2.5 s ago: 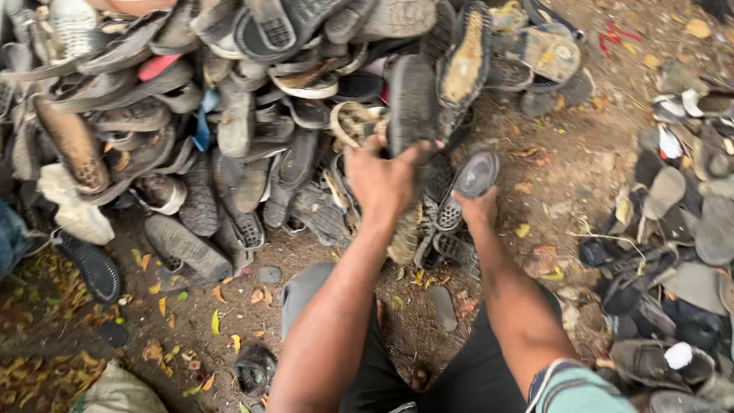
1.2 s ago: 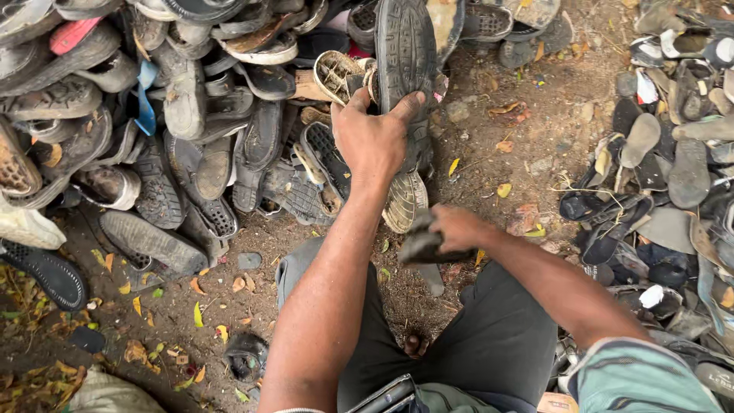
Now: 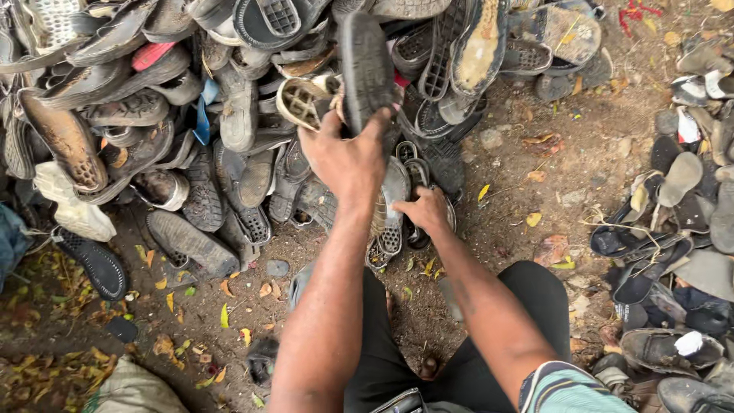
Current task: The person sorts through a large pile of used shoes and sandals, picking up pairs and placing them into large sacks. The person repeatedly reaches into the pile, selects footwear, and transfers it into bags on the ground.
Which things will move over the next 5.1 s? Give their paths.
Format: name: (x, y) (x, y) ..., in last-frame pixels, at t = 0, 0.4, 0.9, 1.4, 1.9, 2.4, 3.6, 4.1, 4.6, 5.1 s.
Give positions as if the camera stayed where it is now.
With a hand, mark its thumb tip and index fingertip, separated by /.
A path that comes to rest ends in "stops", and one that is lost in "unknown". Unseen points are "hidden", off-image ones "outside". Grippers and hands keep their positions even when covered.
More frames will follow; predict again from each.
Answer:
bunch of grey and cream shoe soles: (353, 98) (386, 93) (363, 83) hidden hidden hidden hidden hidden hidden hidden
stack of black shoe soles: (407, 204) (426, 211) (429, 176) (552, 306) hidden hidden hidden hidden hidden hidden
filled white sack with green print: (135, 392) (135, 392) (135, 392) (135, 392) (135, 392) (135, 392) outside outside outside outside
left hand: (382, 118)/(350, 123) (421, 120)/(382, 118) (412, 138)/(377, 130) (372, 330)/(328, 295) unknown
right hand: (395, 211)/(420, 193) (398, 199)/(401, 195) (414, 190)/(420, 183) (572, 318)/(526, 262) unknown

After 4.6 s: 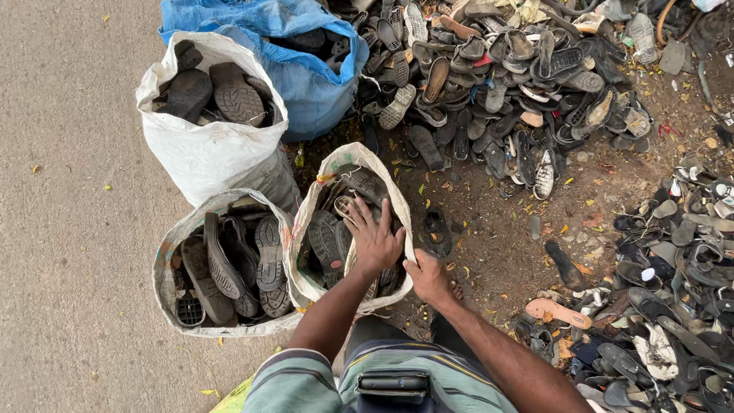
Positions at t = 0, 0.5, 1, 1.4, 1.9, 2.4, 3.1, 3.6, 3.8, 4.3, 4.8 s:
bunch of grey and cream shoe soles: (353, 235) (364, 232) (266, 380) stops
filled white sack with green print: (350, 229) (351, 221) (360, 221) (359, 224) (347, 241) (347, 265) (376, 255) (370, 302) (331, 304) (321, 314) (299, 316)
left hand: (400, 227)/(379, 198) (383, 234)/(361, 204) (367, 231)/(348, 209) (305, 280)/(303, 285) (357, 328)/(350, 319) (341, 329)/(341, 337) (350, 359)/(354, 347) outside (260, 390)/(260, 384) (305, 346)/(276, 382) (280, 361)/(253, 390)
right hand: (405, 261)/(408, 263) (416, 263)/(414, 261) (425, 263)/(424, 256) (408, 233)/(420, 222) (403, 183)/(410, 164) (331, 173)/(322, 173) (365, 225)/(372, 236) (360, 265)/(379, 276) (317, 266)/(328, 273) (308, 288)/(314, 294) (313, 334)/(289, 320)

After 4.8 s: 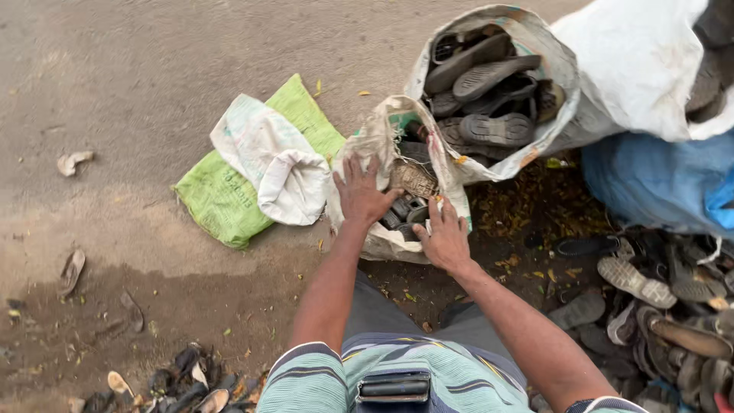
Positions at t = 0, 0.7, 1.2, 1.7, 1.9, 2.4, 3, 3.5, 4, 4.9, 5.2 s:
filled white sack with green print: (399, 181) (327, 157) stops
lime green woven sack: (255, 166) (255, 166) (262, 167) (265, 210) (285, 243) (297, 337) outside outside outside outside outside
empty white sack with rolled rim: (271, 158) (271, 158) (271, 158) (256, 220) (262, 250) (237, 345) outside stops
left hand: (398, 184)/(370, 148) (317, 277)/(320, 274) (317, 260)/(320, 258) (289, 264)/(290, 269) (300, 270)/(279, 253) outside outside outside outside outside outside
right hand: (415, 222)/(434, 194) (283, 249)/(288, 237) (328, 142)/(347, 120) (315, 259)/(316, 239) (303, 313)/(297, 283) outside outside outside outside outside outside

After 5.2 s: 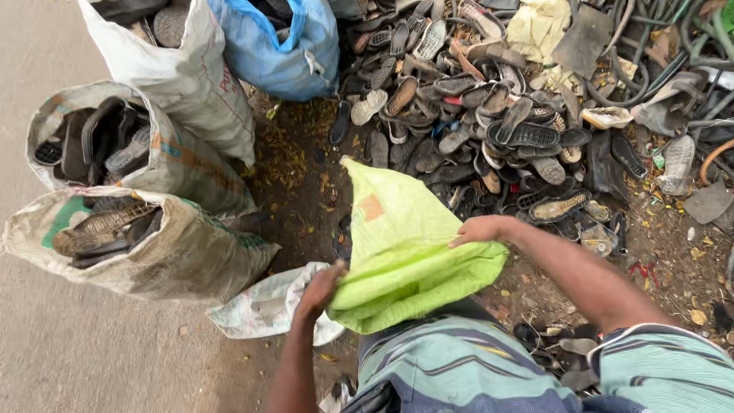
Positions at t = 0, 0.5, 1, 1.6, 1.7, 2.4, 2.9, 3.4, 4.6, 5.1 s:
lime green woven sack: (411, 255) (382, 231) (364, 224) (360, 228) (356, 226) (381, 238) (400, 287) (397, 258) (403, 278) (394, 230)
left hand: (364, 279)/(357, 277) (358, 242)/(353, 237) (308, 247)/(304, 226) (280, 226)/(288, 223) (275, 213)/(254, 193) (352, 239)/(368, 247) (325, 275)/(312, 248) (354, 255)/(367, 254) (307, 233)/(312, 244) (370, 239)/(359, 224)
right hand: (441, 251)/(444, 250) (419, 237)/(416, 230) (434, 221)/(432, 199) (438, 179)/(427, 189) (434, 166)/(423, 174) (417, 234)/(403, 234) (475, 279)/(487, 248) (431, 247)/(418, 246) (491, 251)/(479, 245) (447, 242)/(472, 207)

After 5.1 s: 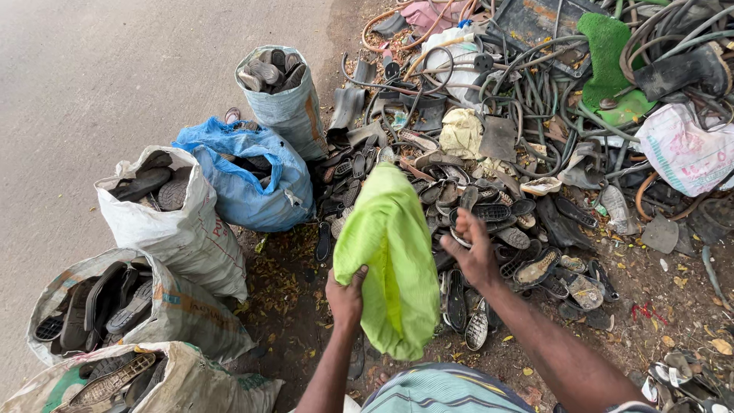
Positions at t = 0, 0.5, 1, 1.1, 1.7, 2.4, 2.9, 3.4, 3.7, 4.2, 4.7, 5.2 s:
lime green woven sack: (388, 262) (398, 270) (402, 252) (395, 258) (384, 288) (384, 260) (383, 287) (399, 305) (390, 259) (400, 263) (388, 288) (384, 271)
left hand: (369, 271)/(358, 265) (354, 254)/(384, 255) (372, 272)/(341, 240) (374, 259)/(356, 241) (366, 293)/(382, 301) (372, 295)/(357, 279) (304, 267)/(325, 280) (366, 294)/(350, 268) (346, 258)/(336, 254) (352, 273)/(345, 259) (338, 286)/(328, 286) (355, 261)/(342, 265)
right hand: (432, 255)/(446, 226) (434, 248)/(425, 252) (460, 228)/(443, 232) (460, 229)/(454, 210) (429, 265)/(412, 282) (434, 269)/(439, 237) (443, 257)/(431, 269) (425, 273)/(425, 275) (392, 291)/(389, 283) (432, 249)/(432, 252) (462, 373)/(463, 350) (483, 398)/(480, 398)

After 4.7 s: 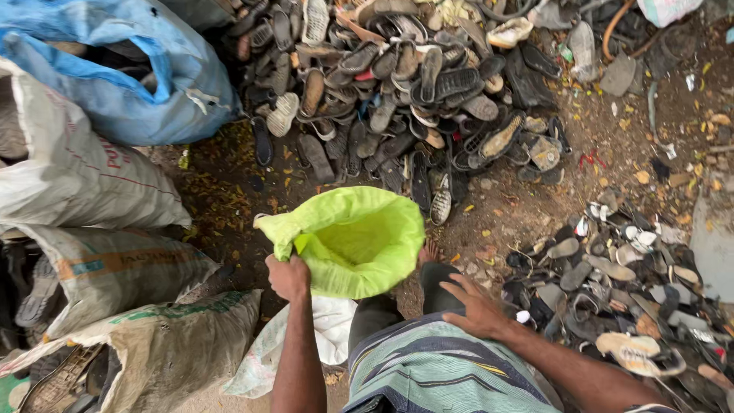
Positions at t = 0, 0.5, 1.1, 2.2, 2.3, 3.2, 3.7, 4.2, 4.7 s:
lime green woven sack: (350, 241) (341, 208) (345, 198) (353, 208) (349, 207) (312, 199) (314, 205) (316, 201) (327, 202)
worn grey-beige shoe sole: hidden (392, 161) (395, 172) (348, 215) (343, 211) (353, 207) stops
brown shoe sole: hidden hidden hidden (398, 171) (398, 171) (391, 171) (397, 165) (335, 204) (326, 202)
black shoe sole: (459, 187) (459, 187) (459, 187) (459, 187) (459, 187) (459, 187) (459, 187) (459, 187) (440, 175)
left hand: (292, 257)/(279, 258) (305, 208)/(291, 215) (341, 188)/(308, 194) (332, 228)/(323, 220) (326, 228)/(320, 223) (333, 218)/(334, 222) (329, 228)/(331, 236) (337, 228)/(339, 231) (346, 221)/(351, 234)
right hand: (444, 317)/(441, 291) (461, 307)/(458, 307) (399, 170)/(408, 158) (343, 212)/(344, 203) (339, 207)/(343, 199) (391, 163)/(389, 164) (394, 174)/(382, 167) (342, 203)/(343, 188) (425, 172)/(446, 158)

